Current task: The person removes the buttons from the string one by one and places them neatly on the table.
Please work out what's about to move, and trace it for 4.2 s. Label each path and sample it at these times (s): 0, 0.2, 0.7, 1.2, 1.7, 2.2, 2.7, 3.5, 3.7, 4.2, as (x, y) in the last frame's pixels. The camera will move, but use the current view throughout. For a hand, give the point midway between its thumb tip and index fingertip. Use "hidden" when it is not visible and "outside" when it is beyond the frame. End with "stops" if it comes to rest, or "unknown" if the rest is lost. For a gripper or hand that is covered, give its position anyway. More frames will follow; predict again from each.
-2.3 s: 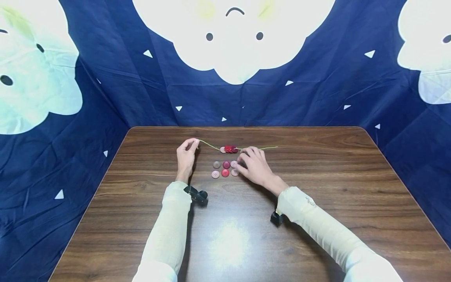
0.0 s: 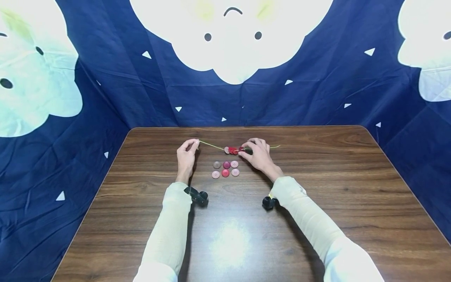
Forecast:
dark maroon button: (241, 149) (243, 148) (247, 148) (249, 148) (253, 147) (258, 148) (262, 146) (270, 145) (272, 145) (277, 144)
right hand: (235, 150) (237, 150) (241, 149) (243, 149) (247, 149) (251, 149) (256, 148) (265, 147) (267, 147) (272, 147)

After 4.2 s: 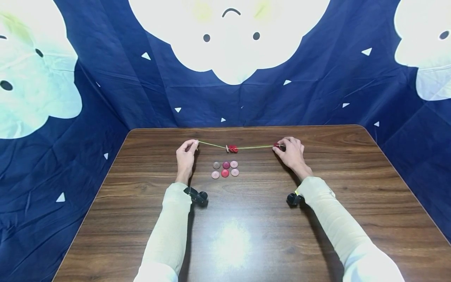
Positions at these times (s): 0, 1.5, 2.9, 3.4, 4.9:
dark maroon button: (276, 144) (287, 144) (245, 162) (243, 163) hidden
right hand: (271, 146) (281, 145) (238, 163) (235, 164) (223, 149)

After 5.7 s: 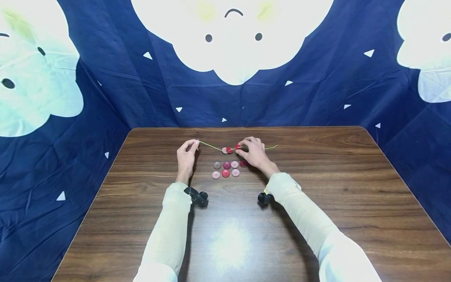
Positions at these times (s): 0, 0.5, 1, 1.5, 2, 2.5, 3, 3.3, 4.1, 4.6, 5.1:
red button: (238, 146) (246, 146) (252, 146) (257, 144) (262, 144) (266, 144) (269, 144) (272, 144) (280, 143) (283, 143) (286, 143)
right hand: (231, 148) (239, 148) (246, 148) (250, 146) (255, 145) (259, 145) (263, 145) (266, 145) (275, 145) (278, 145) (280, 144)

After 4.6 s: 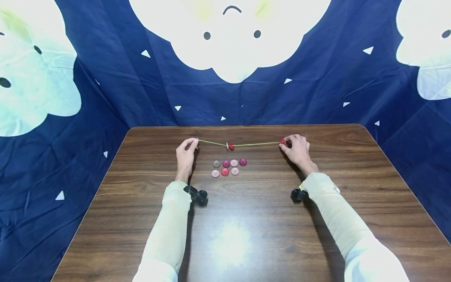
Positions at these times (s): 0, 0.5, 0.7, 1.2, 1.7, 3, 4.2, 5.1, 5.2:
red button: (283, 142) (285, 141) (286, 142) (274, 144) (253, 158) (243, 171) stops
right hand: (278, 143) (280, 143) (281, 143) (268, 146) (246, 158) (237, 172) (223, 149) stops

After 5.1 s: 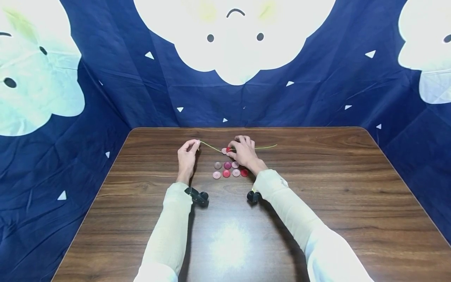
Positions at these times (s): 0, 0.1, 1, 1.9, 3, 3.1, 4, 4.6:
red button: (229, 150) (229, 149) (240, 146) (249, 145) (257, 145) (258, 145) (265, 144) (269, 143)
right hand: (222, 151) (223, 151) (233, 148) (242, 147) (250, 146) (251, 146) (258, 145) (263, 145)

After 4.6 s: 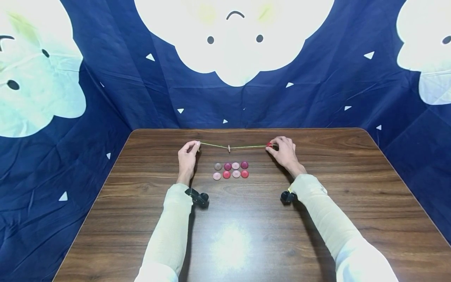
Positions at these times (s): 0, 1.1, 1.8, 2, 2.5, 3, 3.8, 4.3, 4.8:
red button: (269, 144) (279, 144) (285, 145) (285, 145) (287, 145) (279, 146) (256, 159) (252, 163) (252, 163)
right hand: (263, 146) (274, 147) (278, 146) (279, 146) (281, 146) (273, 148) (249, 161) (246, 165) (245, 163)

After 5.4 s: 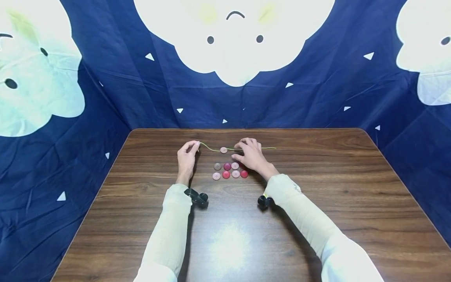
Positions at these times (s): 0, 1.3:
right hand: (227, 152) (218, 152)

